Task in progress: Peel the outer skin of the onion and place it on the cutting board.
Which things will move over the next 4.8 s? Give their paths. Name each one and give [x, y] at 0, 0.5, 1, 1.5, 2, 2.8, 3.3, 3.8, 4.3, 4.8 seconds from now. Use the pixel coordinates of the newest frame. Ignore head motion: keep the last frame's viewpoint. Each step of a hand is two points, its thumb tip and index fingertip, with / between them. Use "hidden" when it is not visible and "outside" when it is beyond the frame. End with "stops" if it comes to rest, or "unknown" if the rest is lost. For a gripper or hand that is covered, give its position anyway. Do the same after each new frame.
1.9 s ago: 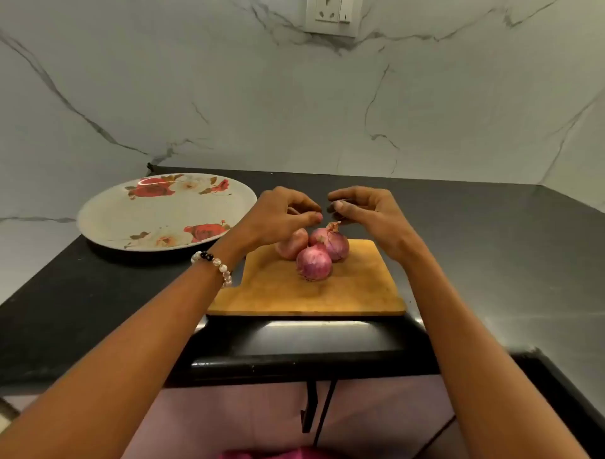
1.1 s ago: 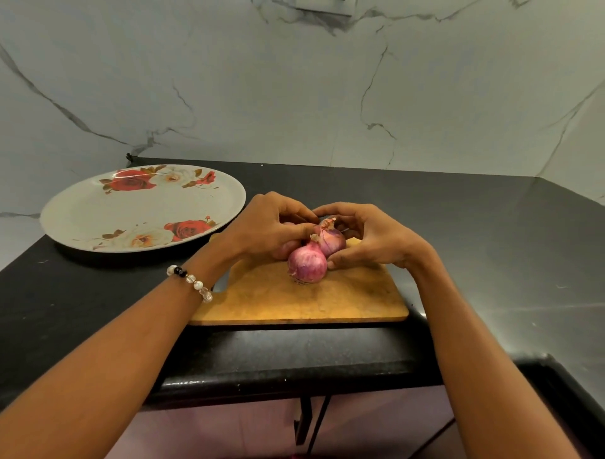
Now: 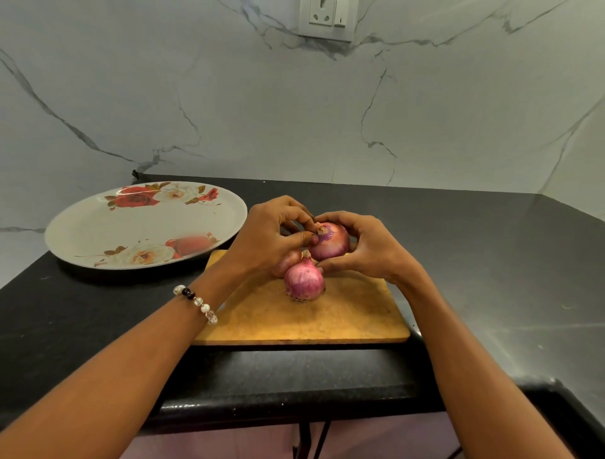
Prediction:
red onion: [331, 241] [330, 233] [333, 230] [332, 234] [334, 233] [337, 225] [333, 229] [332, 229] [337, 222] [329, 233]
left hand: [315, 237]/[316, 230] [304, 225]/[310, 225] [314, 225]/[317, 217] [320, 242]/[315, 229] [319, 238]/[316, 231] [311, 231]/[311, 221] [323, 235]/[323, 220] [319, 230]/[317, 227] [311, 220]/[314, 215] [318, 227]/[316, 216]
right hand: [316, 265]/[315, 220] [320, 256]/[321, 212] [324, 254]/[323, 209] [320, 259]/[319, 214] [320, 258]/[320, 212] [326, 246]/[330, 207] [317, 253]/[320, 211] [316, 255]/[319, 208] [330, 255]/[327, 204] [321, 261]/[313, 212]

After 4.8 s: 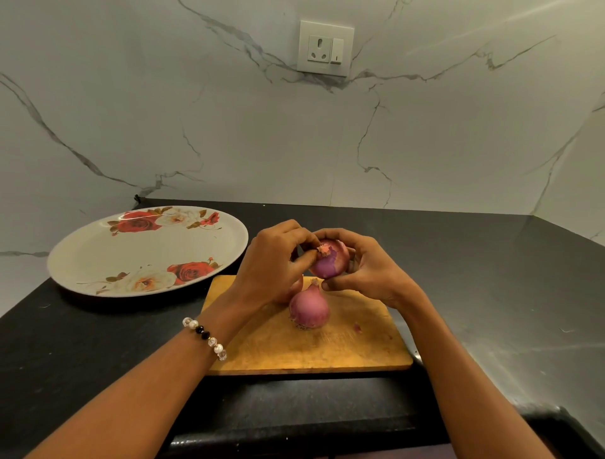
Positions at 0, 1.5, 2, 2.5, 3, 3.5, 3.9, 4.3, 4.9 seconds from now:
red onion: [330, 258] [327, 258] [331, 248] [332, 249] [330, 250] [333, 246] [330, 248] stops
left hand: [319, 253]/[317, 242] [315, 244]/[319, 237] [300, 229]/[299, 228] [314, 243]/[312, 229] [311, 246]/[309, 231] [309, 240]/[308, 227] [313, 248]/[310, 230] [304, 247]/[309, 231] [311, 246]/[310, 232]
right hand: [322, 286]/[314, 238] [318, 283]/[315, 236] [322, 275]/[323, 227] [321, 275]/[322, 228] [319, 275]/[320, 229] [322, 270]/[326, 224] [319, 273]/[322, 227] [321, 270]/[323, 223] [316, 272]/[320, 226]

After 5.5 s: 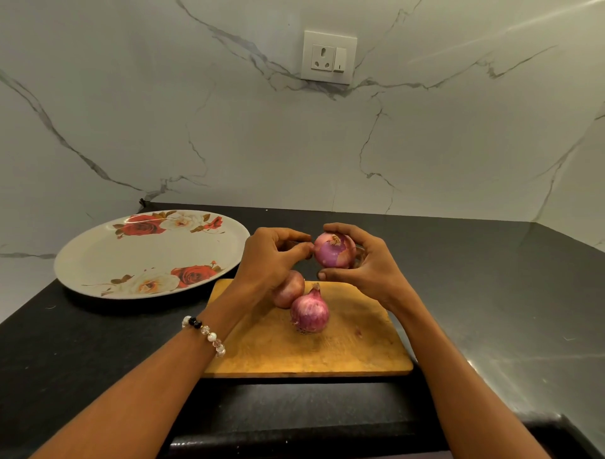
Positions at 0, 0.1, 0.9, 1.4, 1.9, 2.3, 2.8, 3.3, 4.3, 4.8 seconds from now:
red onion: [334, 250] [335, 250] [331, 250] [331, 254] [338, 244] [344, 235] [344, 240] [341, 242] [329, 248] [330, 245]
left hand: [309, 243]/[309, 232] [318, 248]/[314, 235] [306, 249]/[307, 241] [310, 249]/[313, 242] [301, 244]/[306, 239] [308, 239]/[303, 233] [321, 244]/[314, 238] [313, 247]/[306, 247] [318, 250]/[315, 238] [321, 256]/[316, 240]
right hand: [319, 273]/[327, 228] [318, 273]/[326, 228] [315, 271]/[326, 224] [318, 277]/[321, 231] [330, 266]/[330, 229] [354, 231]/[335, 228] [361, 222]/[332, 240] [353, 228]/[332, 239] [345, 236]/[326, 231] [345, 236]/[328, 230]

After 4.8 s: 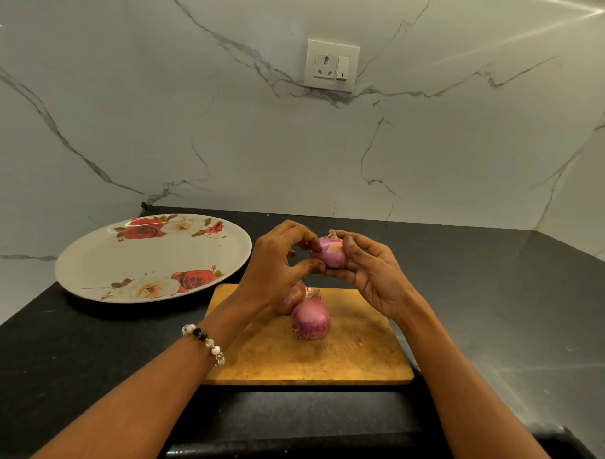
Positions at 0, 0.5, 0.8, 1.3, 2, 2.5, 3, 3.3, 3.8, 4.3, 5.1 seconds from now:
red onion: [331, 252] [328, 251] [329, 250] [340, 243] [331, 249] [329, 253] [329, 252] [330, 251] [336, 249] [335, 258] [334, 256]
left hand: [322, 262]/[318, 246] [321, 253]/[316, 246] [322, 252]/[317, 248] [317, 256]/[319, 245] [319, 248]/[315, 237] [318, 249]/[314, 241] [318, 250]/[314, 242] [318, 251]/[314, 243] [325, 257]/[320, 240] [321, 248]/[318, 236] [328, 247]/[323, 234]
right hand: [346, 242]/[330, 236] [341, 244]/[328, 236] [341, 242]/[328, 233] [358, 232]/[338, 234] [347, 236]/[326, 245] [342, 241]/[326, 247] [342, 242]/[326, 247] [345, 241]/[329, 247] [350, 237]/[333, 248] [347, 234]/[328, 251] [339, 247]/[332, 243]

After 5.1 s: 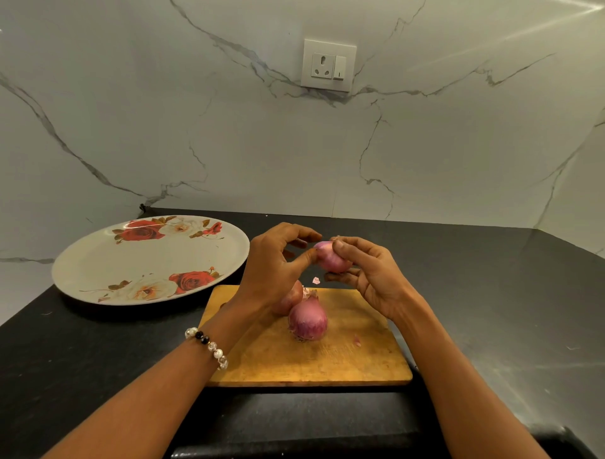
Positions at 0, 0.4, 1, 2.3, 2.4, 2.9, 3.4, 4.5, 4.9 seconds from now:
red onion: [332, 256] [331, 260] [327, 260] [326, 269] [326, 268] [328, 262] [340, 251] [328, 269] [326, 269]
left hand: [325, 247]/[320, 234] [319, 258]/[317, 243] [321, 262]/[315, 253] [313, 256]/[310, 252] [313, 256]/[310, 253] [305, 257]/[311, 257] [298, 256]/[302, 253] [317, 263]/[316, 255] [316, 264]/[317, 254]
right hand: [337, 247]/[329, 243] [335, 254]/[330, 240] [335, 252]/[327, 238] [331, 259]/[324, 247] [331, 260]/[325, 248] [335, 254]/[328, 247] [349, 243]/[344, 244] [335, 260]/[326, 253] [334, 261]/[326, 254]

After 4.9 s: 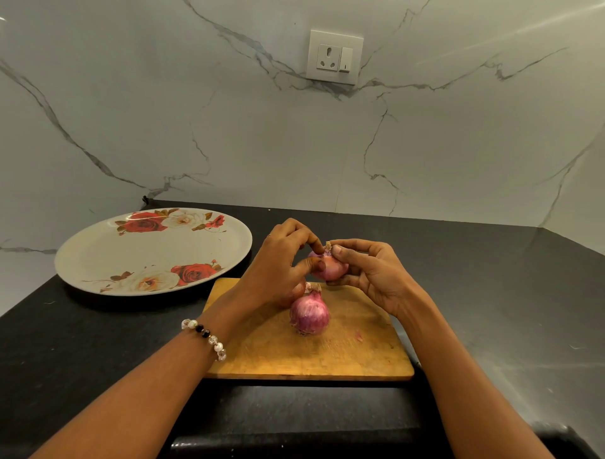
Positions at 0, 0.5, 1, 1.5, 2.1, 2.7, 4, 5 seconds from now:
red onion: [329, 264] [326, 269] [328, 262] [334, 258] [330, 266] [338, 251] [334, 251] [345, 244]
left hand: [319, 258]/[319, 248] [316, 259]/[314, 253] [308, 253]/[314, 251] [322, 255]/[325, 241] [319, 265]/[320, 261] [311, 246]/[307, 239] [324, 252]/[316, 239] [320, 256]/[322, 247]
right hand: [337, 256]/[329, 248] [333, 259]/[326, 253] [337, 253]/[329, 249] [341, 248]/[334, 246] [332, 256]/[330, 246] [347, 242]/[340, 240] [341, 238]/[332, 241] [353, 234]/[348, 236]

